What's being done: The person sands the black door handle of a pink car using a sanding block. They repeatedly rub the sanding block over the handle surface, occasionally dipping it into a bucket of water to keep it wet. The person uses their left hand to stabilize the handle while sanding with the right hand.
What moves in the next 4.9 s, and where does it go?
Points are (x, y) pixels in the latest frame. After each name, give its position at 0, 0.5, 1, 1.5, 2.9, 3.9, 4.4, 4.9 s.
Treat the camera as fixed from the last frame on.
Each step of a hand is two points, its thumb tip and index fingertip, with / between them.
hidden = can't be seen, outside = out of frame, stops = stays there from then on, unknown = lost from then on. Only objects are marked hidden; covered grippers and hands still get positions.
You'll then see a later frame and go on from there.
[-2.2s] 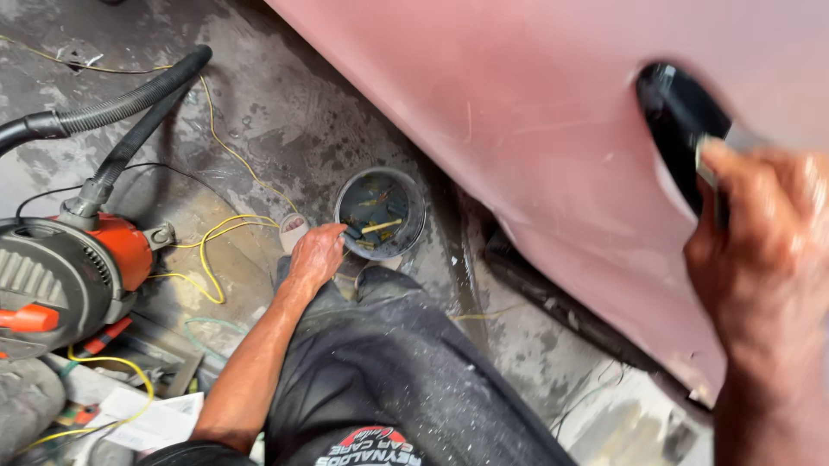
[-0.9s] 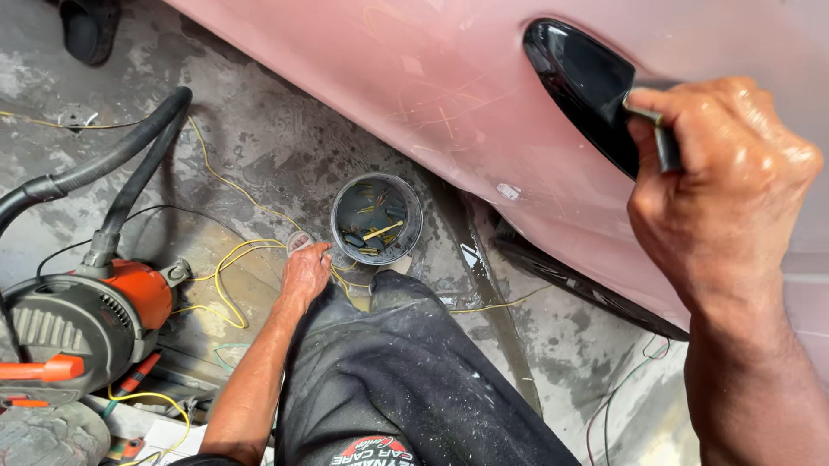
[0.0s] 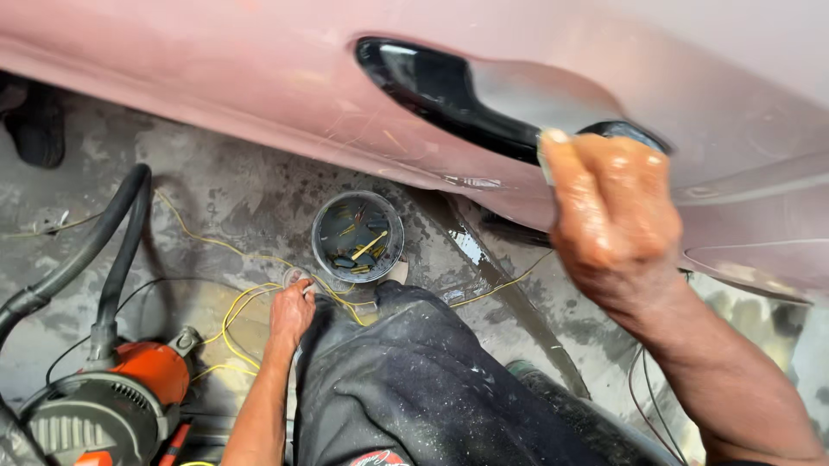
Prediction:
folded gray sandpaper block: (545, 160) (633, 165) (612, 156) (658, 172) (603, 196) (431, 97) (431, 76) (485, 102)
left hand: (320, 269)/(321, 254) (323, 279)/(320, 267) (320, 290)/(318, 279) (312, 300)/(310, 289) (308, 300)/(306, 291) (288, 307)/(287, 296) (268, 300)/(269, 288) (314, 226)/(314, 200)
right hand: (603, 173)/(577, 145) (646, 168)/(631, 160) (638, 148)/(614, 146) (665, 171)/(649, 166) (616, 177)/(582, 157) (478, 89)/(427, 73) (488, 90)/(442, 68) (498, 100)/(461, 88)

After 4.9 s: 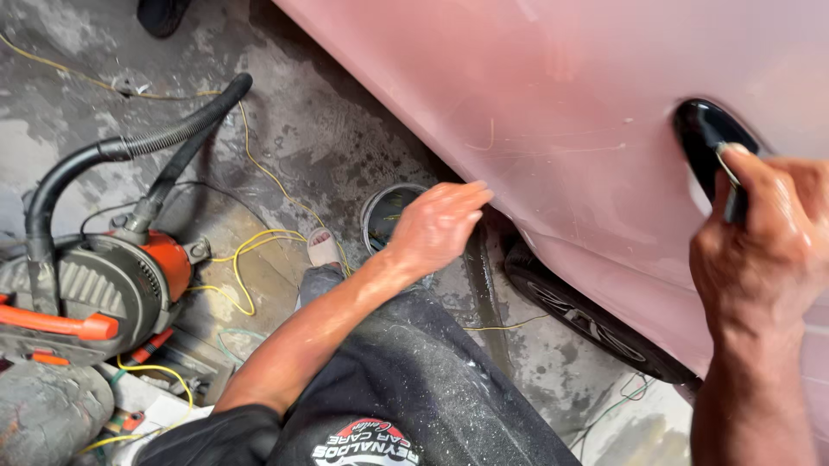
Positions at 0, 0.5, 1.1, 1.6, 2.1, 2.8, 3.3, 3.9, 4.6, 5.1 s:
folded gray sandpaper block: (732, 185) (655, 352) (670, 335) (695, 312) (716, 317) (733, 320) (734, 327) (739, 331) (697, 312) (679, 309)
left hand: (478, 210)/(489, 190) (615, 172)/(689, 145) (670, 268)/(729, 253) (615, 256)/(661, 256) (622, 274)/(660, 272) (622, 275)/(660, 272) (625, 275)/(657, 272) (621, 273)/(653, 270) (611, 258)/(643, 260) (639, 269)/(700, 262)
right hand: (737, 187)/(725, 167) (652, 342)/(660, 332) (665, 325)/(682, 324) (714, 301)/(721, 311) (735, 302)/(743, 318) (751, 305)/(754, 314) (745, 315)/(751, 323) (747, 320)/(748, 326) (730, 307)/(724, 317) (697, 314)/(696, 313)

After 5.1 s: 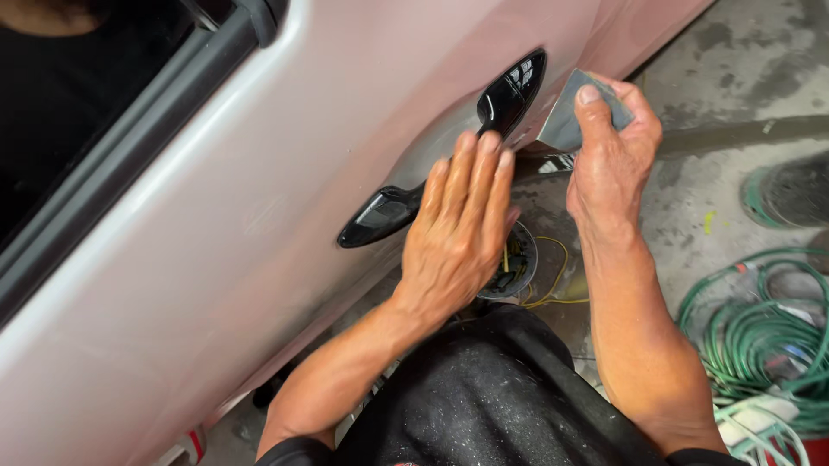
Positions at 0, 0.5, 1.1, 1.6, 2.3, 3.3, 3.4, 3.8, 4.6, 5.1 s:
folded gray sandpaper block: (576, 111) (501, 158) (546, 106) (501, 159) (472, 178) (408, 206) (412, 210) (396, 222) (372, 237) (480, 165)
left hand: (501, 203)/(500, 151) (428, 234)/(426, 190) (433, 238)/(430, 199) (427, 244)/(424, 201) (404, 337)/(407, 322) (407, 343)/(408, 328) (406, 340)/(407, 324) (411, 338)/(412, 321) stops
right hand: (587, 94)/(587, 89) (497, 136)/(506, 124) (535, 101)/(536, 95) (506, 132)/(509, 128) (465, 189)/(472, 185) (405, 224)/(396, 212) (414, 230)/(397, 213) (439, 243)/(398, 222) (387, 234)/(362, 228) (514, 191)/(476, 175)

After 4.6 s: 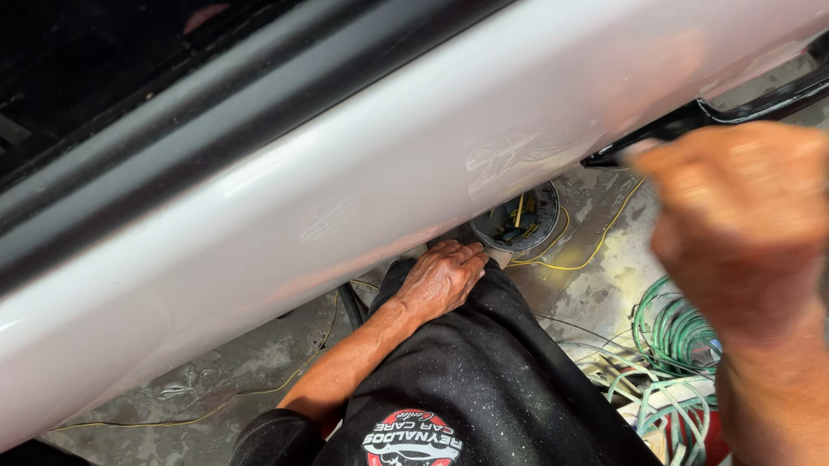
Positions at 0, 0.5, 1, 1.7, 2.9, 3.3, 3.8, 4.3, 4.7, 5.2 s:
folded gray sandpaper block: (627, 158) (769, 105) (798, 75) outside (696, 112) (707, 95) (745, 60) (719, 126) (637, 162) (584, 184)
left hand: (478, 273)/(481, 256) (481, 269)/(486, 254) (481, 267)/(485, 251) (502, 276)/(509, 254) (521, 292)/(536, 286) (612, 189)/(665, 163) (630, 156)/(677, 130) (584, 251)/(608, 241) (520, 318)/(538, 312) (517, 292)/(542, 287)
right hand: (650, 159)/(624, 144) (791, 148)/(768, 116) outside/(801, 92) (823, 129)/(802, 97) (732, 86)/(739, 75) (744, 71)/(754, 52) (760, 45)/(766, 27) (751, 95)/(746, 88) (631, 163)/(634, 162) (599, 176)/(605, 173)

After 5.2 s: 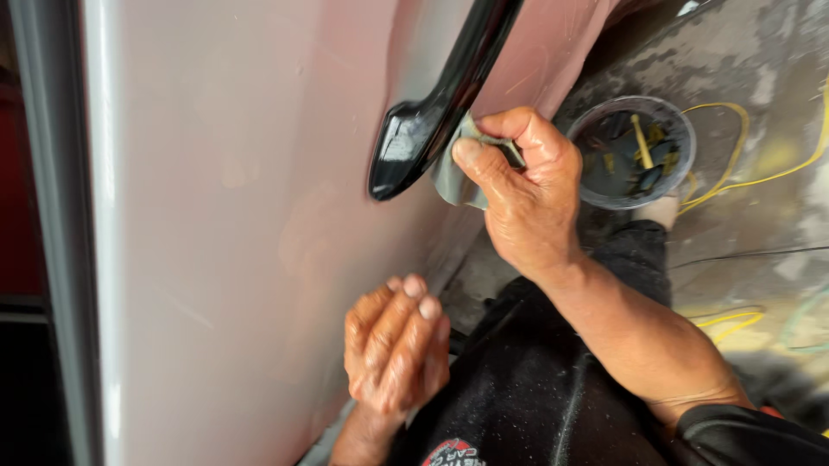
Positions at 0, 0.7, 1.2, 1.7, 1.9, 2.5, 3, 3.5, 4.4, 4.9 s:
folded gray sandpaper block: (464, 166) (469, 116) (518, 54) (477, 74) (480, 64) (489, 34) (494, 17) (500, 45) (467, 56) (480, 66)
left hand: (437, 300)/(426, 294) (409, 227)/(371, 209) (535, 248)/(502, 246) (561, 241)/(536, 241) (558, 239)/(537, 236) (558, 237)/(540, 232) (556, 232)/(541, 232) (572, 227)/(557, 227) (589, 216)/(574, 211) (593, 218)/(576, 210)
right hand: (473, 150)/(477, 143) (480, 102)/(469, 116) (518, 52)/(504, 65) (482, 81)/(472, 88) (480, 70)/(469, 76) (491, 50)/(481, 55) (503, 21)/(496, 25) (507, 61)/(493, 63) (484, 66)/(504, 55) (510, 70)/(497, 62)

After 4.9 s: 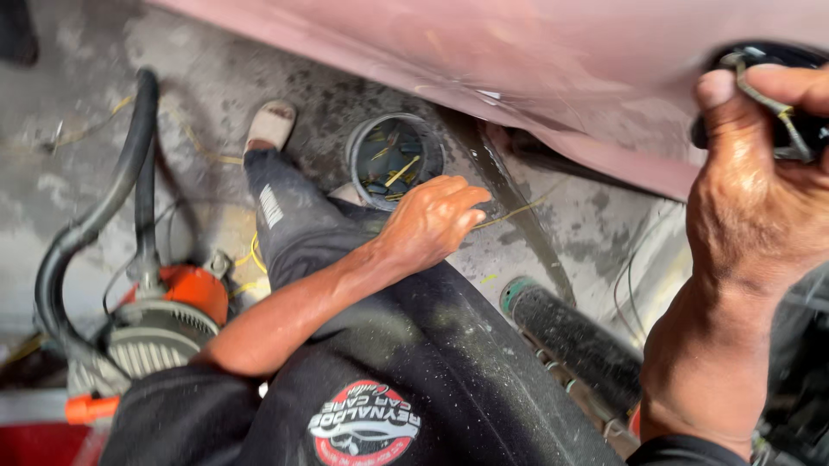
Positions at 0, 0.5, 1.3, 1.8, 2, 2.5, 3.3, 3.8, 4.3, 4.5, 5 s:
folded gray sandpaper block: (764, 106) (808, 166) (782, 201) (770, 222) (748, 220) (781, 221) (817, 221) (807, 216) (788, 216) (808, 220) (759, 206)
left hand: (475, 220)/(479, 202) (513, 193)/(523, 160) (652, 193)/(776, 148) (625, 234)/(721, 196) (663, 224)/(762, 188) (675, 191)/(720, 177) (679, 196)/(712, 177) (682, 189)/(717, 172) (659, 185)/(706, 170) (652, 183)/(704, 168) (568, 197)/(623, 182)
right hand: (749, 143)/(769, 129) (723, 144)/(764, 139) (822, 184)/(828, 199) (812, 197)/(821, 213) (792, 200)/(794, 214) (817, 196)/outside outside outside (818, 207)/(823, 219) (825, 216)/outside (775, 200)/(821, 192)

